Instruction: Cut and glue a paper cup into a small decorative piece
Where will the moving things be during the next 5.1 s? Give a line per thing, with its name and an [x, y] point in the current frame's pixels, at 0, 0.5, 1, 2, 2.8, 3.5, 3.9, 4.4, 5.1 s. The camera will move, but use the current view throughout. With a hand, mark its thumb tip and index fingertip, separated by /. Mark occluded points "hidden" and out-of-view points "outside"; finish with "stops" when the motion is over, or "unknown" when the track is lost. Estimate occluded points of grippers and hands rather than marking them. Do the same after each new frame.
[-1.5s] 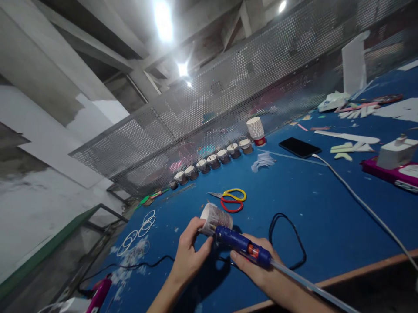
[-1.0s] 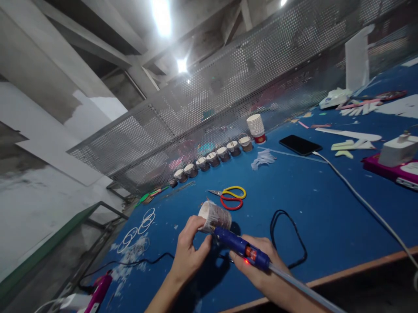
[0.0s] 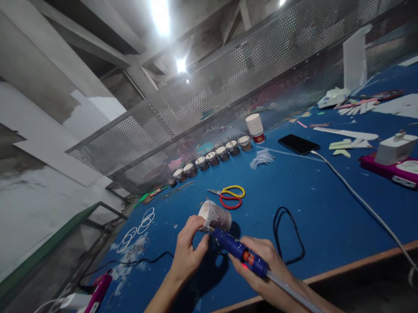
blue hot glue gun: [240, 250] [239, 253] [240, 252] [257, 242] [258, 242] [263, 237] [254, 240] [248, 244] [240, 244]
left hand: [207, 233]/[211, 231] [203, 226]/[207, 236] [203, 224]/[208, 235] [218, 226]/[215, 233] [216, 221]/[212, 233] [200, 233]/[208, 227] [204, 223]/[207, 223] [208, 221]/[208, 223] [212, 226]/[212, 226]
right hand: [235, 254]/[247, 267] [236, 258]/[247, 268] [237, 257]/[247, 268] [246, 245]/[262, 260] [248, 244]/[264, 258] [251, 241]/[253, 247] [244, 250]/[249, 254] [239, 253]/[238, 255] [232, 254]/[243, 262]

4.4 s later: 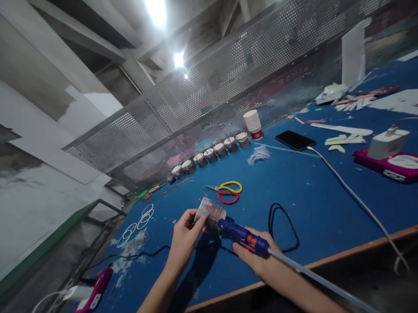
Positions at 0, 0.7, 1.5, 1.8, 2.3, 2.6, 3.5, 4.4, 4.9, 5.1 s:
blue hot glue gun: [243, 237] [236, 237] [237, 243] [235, 242] [237, 244] [235, 244] [236, 244] [243, 239] stops
left hand: [205, 216]/[205, 217] [209, 220]/[209, 220] [205, 225]/[206, 223] [205, 225]/[207, 224] [204, 225]/[205, 222] [205, 227]/[207, 223] [200, 221]/[205, 226] [202, 220]/[202, 228] [198, 218]/[200, 223] [203, 219]/[201, 225]
right hand: [235, 245]/[234, 248] [228, 246]/[238, 254] [231, 246]/[243, 258] [230, 246]/[242, 258] [230, 246]/[242, 259] [230, 248]/[242, 260] [231, 248]/[242, 262] [231, 242]/[231, 249] [231, 247]/[235, 256] [231, 246]/[231, 253]

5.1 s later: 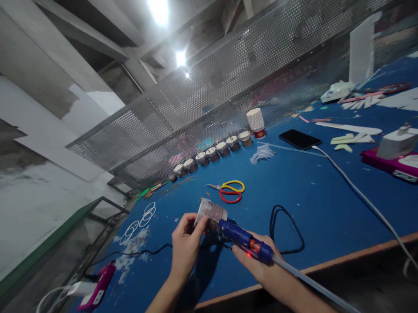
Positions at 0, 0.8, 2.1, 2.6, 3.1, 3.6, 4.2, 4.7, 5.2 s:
blue hot glue gun: [246, 241] [253, 238] [255, 235] [241, 240] [240, 242] [240, 243] [238, 246] [238, 248] [238, 253]
left hand: [205, 218]/[203, 224] [217, 223]/[212, 217] [203, 221]/[208, 220] [204, 220]/[208, 221] [206, 224]/[211, 224] [207, 224]/[210, 223] [206, 224]/[209, 224] [205, 223]/[208, 226] [205, 225]/[210, 227]
right hand: [234, 246]/[234, 252] [240, 242]/[246, 252] [240, 241]/[247, 249] [227, 248]/[232, 255] [228, 247]/[230, 255] [228, 248]/[235, 259] [229, 253]/[233, 264] [229, 254]/[241, 269] [232, 256]/[241, 270]

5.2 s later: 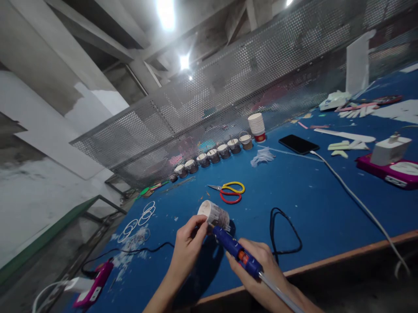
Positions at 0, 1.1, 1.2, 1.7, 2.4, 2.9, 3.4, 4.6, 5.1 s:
cut patterned paper cup: [214, 217] [215, 216] [215, 216] [211, 213] [211, 211] [211, 212] [213, 212] [186, 218] [195, 222]
blue hot glue gun: [238, 250] [247, 250] [250, 250] [258, 238] [261, 235] [264, 235] [270, 227] [247, 204] [232, 234]
left hand: [207, 223]/[211, 225] [207, 219]/[210, 223] [207, 218]/[211, 223] [216, 218]/[217, 218] [218, 212]/[213, 225] [220, 214]/[213, 226] [207, 218]/[211, 213] [179, 226]/[185, 218] [186, 225]/[190, 222]
right hand: [232, 253]/[240, 266] [236, 253]/[247, 268] [238, 253]/[247, 267] [244, 241]/[252, 253] [250, 239]/[252, 249] [251, 240]/[254, 250] [254, 232]/[258, 242] [239, 211]/[240, 206] [220, 240]/[229, 246]

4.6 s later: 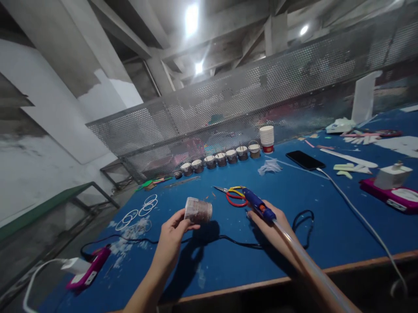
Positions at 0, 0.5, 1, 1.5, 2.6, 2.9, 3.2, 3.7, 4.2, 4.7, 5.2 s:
cut patterned paper cup: [198, 210] [207, 216] [207, 210] [214, 215] [216, 211] [217, 211] [218, 211] [218, 212] [218, 213] [210, 207] [209, 208]
blue hot glue gun: [259, 206] [243, 231] [254, 219] [255, 214] [241, 226] [240, 226] [240, 227] [240, 228] [241, 230] [258, 224] [258, 220]
left hand: [192, 217]/[196, 211] [199, 217]/[202, 215] [197, 212]/[201, 200] [200, 220]/[209, 207] [208, 210]/[212, 210] [210, 210]/[214, 211] [212, 212]/[214, 212] [212, 213]/[214, 214] [213, 214]/[215, 215] [210, 211]/[212, 211] [211, 221]/[212, 206]
right hand: [250, 211]/[250, 207] [232, 234]/[238, 243] [240, 222]/[239, 218] [242, 218]/[242, 219] [232, 230]/[239, 237] [232, 230]/[241, 237] [232, 231]/[241, 239] [233, 232]/[242, 240] [235, 234]/[243, 244] [247, 231]/[258, 237] [250, 223]/[260, 232]

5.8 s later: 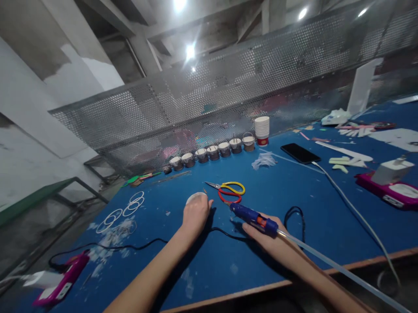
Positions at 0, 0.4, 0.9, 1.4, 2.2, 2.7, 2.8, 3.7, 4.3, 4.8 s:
blue hot glue gun: [254, 220] [258, 218] [254, 199] [218, 193] [227, 195] [224, 205] [224, 206] [222, 208] stops
left hand: [210, 201]/[206, 203] [216, 210]/[207, 204] [186, 197]/[185, 187] [213, 215]/[197, 189] [188, 211]/[191, 213] [190, 212]/[193, 206] [191, 210]/[194, 207] [194, 211]/[197, 212] [194, 211]/[197, 215] [194, 211]/[196, 216]
right hand: [244, 224]/[254, 232] [247, 222]/[255, 231] [240, 208]/[245, 212] [207, 203]/[210, 198] [216, 202]/[220, 210] [214, 212]/[223, 228] [215, 213]/[223, 230] [214, 215]/[225, 231] stops

